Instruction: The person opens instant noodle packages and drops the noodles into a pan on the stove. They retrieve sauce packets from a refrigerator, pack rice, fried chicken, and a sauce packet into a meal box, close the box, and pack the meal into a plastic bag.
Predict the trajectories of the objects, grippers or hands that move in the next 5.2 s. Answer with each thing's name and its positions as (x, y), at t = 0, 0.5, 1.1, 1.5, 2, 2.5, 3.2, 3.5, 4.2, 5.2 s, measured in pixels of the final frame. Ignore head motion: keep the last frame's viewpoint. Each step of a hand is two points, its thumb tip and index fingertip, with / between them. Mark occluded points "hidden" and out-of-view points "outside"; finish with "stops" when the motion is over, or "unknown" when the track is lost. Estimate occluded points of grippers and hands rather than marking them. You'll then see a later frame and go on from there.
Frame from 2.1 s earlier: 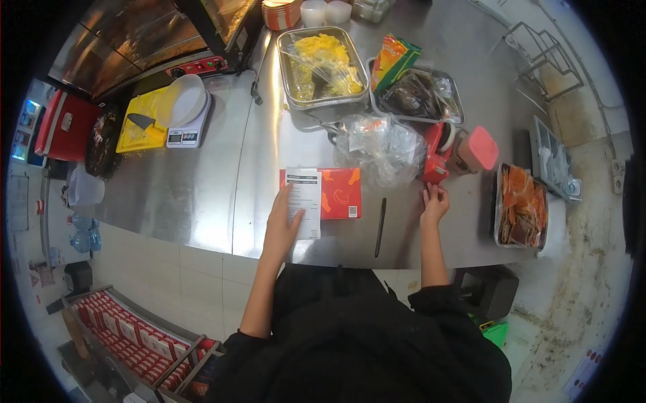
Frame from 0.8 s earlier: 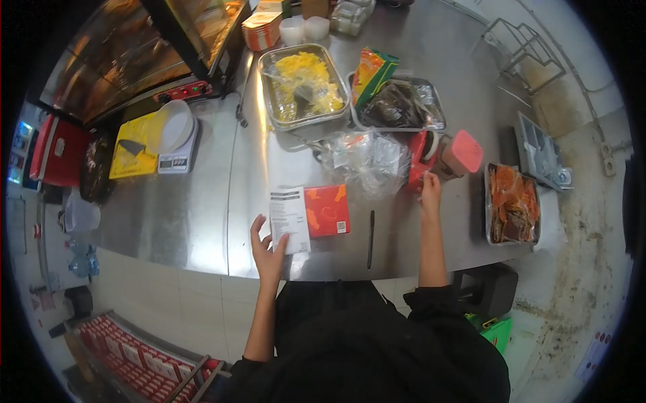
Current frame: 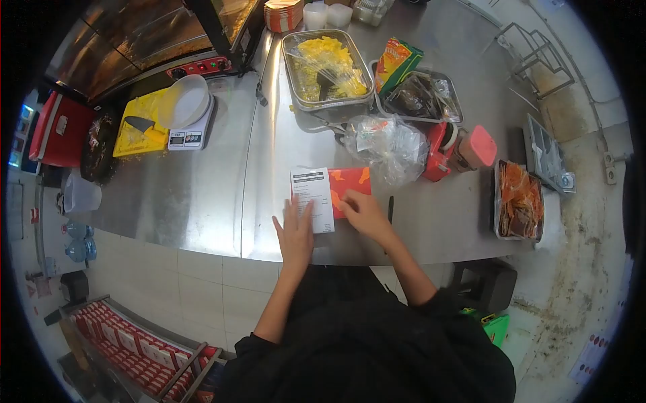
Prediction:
red meal box: (335, 192) (337, 195) (335, 178) stops
white paper receipt: (313, 198) (313, 199) (306, 181) stops
clear plastic carrier bag: hidden hidden hidden hidden (546, 217) (551, 225) (590, 200) (594, 214) (489, 236) (506, 284)
left hand: (305, 223)/(307, 203) (308, 221)/(312, 199) (314, 197)/(290, 163) (479, 222)/(486, 215) (506, 220)/(510, 215) (509, 230)/(514, 221) (517, 230)/(523, 228) (578, 217)/(585, 196) (449, 279)/(479, 234) (431, 283)/(476, 278)
right hand: (343, 200)/(347, 201) (364, 214)/(375, 215) (440, 218)/(436, 212) (540, 229)/(539, 225) (551, 226)/(553, 225) (572, 218)/(571, 219) (604, 190)/(604, 200) (588, 221)/(581, 227) (518, 249)/(506, 224) (532, 297)/(539, 265)

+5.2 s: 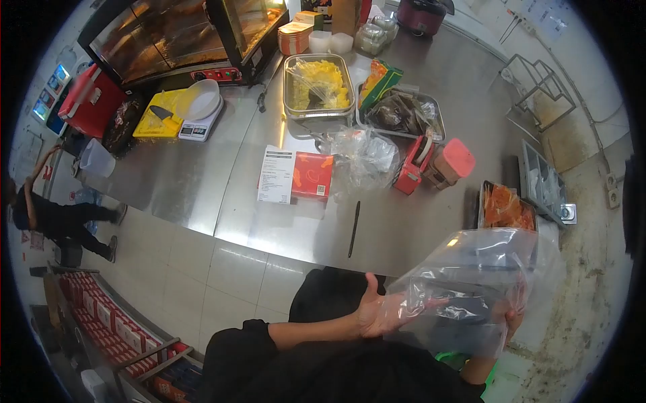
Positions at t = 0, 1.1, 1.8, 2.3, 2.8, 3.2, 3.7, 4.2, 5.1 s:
clear plastic carrier bag: (469, 290) (398, 260) (395, 254) (397, 238) (400, 224) (430, 231) (449, 220) (474, 217) (486, 198)
left hand: (367, 268)/(430, 279) (408, 283)/(402, 270) (350, 268)/(346, 257) (382, 224)/(386, 215) (404, 220)/(402, 208) (411, 260)/(414, 223) (442, 237)/(439, 215) (468, 221)/(465, 216) (543, 200)/(540, 190)
right hand: (507, 312)/(518, 278) (418, 267)/(407, 268) (446, 233)/(454, 221) (408, 239)/(415, 229) (424, 246)/(431, 228) (451, 253)/(447, 243) (550, 192)/(553, 189) (536, 187)/(537, 187) (550, 191)/(549, 190)

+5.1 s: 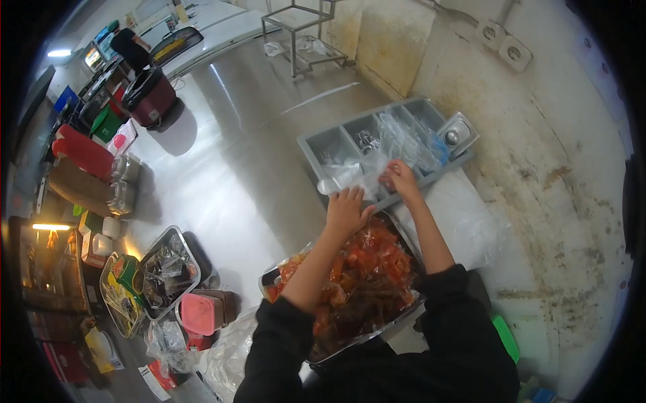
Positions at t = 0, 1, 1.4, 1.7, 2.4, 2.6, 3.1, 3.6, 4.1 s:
red meal box: (159, 376) (159, 376) (159, 376) (155, 377) (226, 402) (228, 397) outside outside outside
white paper receipt: (151, 383) (151, 383) (151, 383) (151, 384) outside (216, 397) outside outside outside
clear plastic carrier bag: (230, 355) (241, 378) (231, 394) (229, 402) (233, 386) (241, 389) outside outside outside
thin disposable plastic glove: (361, 176) (266, 402) hidden hidden hidden hidden hidden hidden hidden
left hand: (373, 206)/(361, 191) (240, 399)/(224, 397) outside/(200, 399) outside/(205, 396) outside/(215, 400) outside/(216, 402) outside outside outside
right hand: (385, 169)/(384, 166) (257, 388)/(254, 386) outside/(161, 399) (166, 392)/(144, 380) outside/(220, 401) outside/(219, 391) outside/(220, 396) outside outside

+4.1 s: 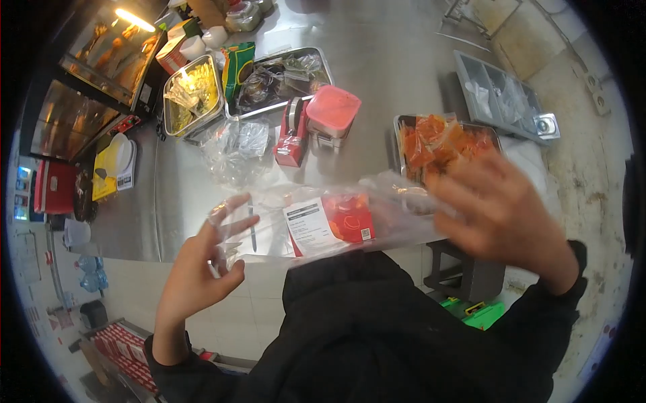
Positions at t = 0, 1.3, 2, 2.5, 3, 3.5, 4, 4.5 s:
red meal box: (334, 223) (333, 217) (347, 217) (346, 218) (340, 222) (354, 224) (335, 220) (317, 179)
white paper receipt: (310, 227) (303, 208) (323, 219) (324, 223) (311, 225) (304, 219) (298, 214) (303, 211)
clear plastic carrier bag: (333, 218) (340, 219) (363, 240) (337, 198) (335, 255) (313, 233) (321, 230) (322, 190)
left hand: (235, 264)/(233, 199) (306, 231)/(310, 216) (331, 230)/(328, 217) (303, 195)/(304, 190) (323, 255)/(317, 222) (346, 261)/(364, 242) (336, 233)/(340, 226) (325, 180)/(309, 168)
right hand: (454, 219)/(452, 213) (341, 206)/(341, 200) (371, 233)/(368, 204) (355, 234)/(338, 209) (321, 264)/(314, 240) (303, 250)/(284, 216) (266, 272)/(231, 226) (321, 228)/(340, 185)

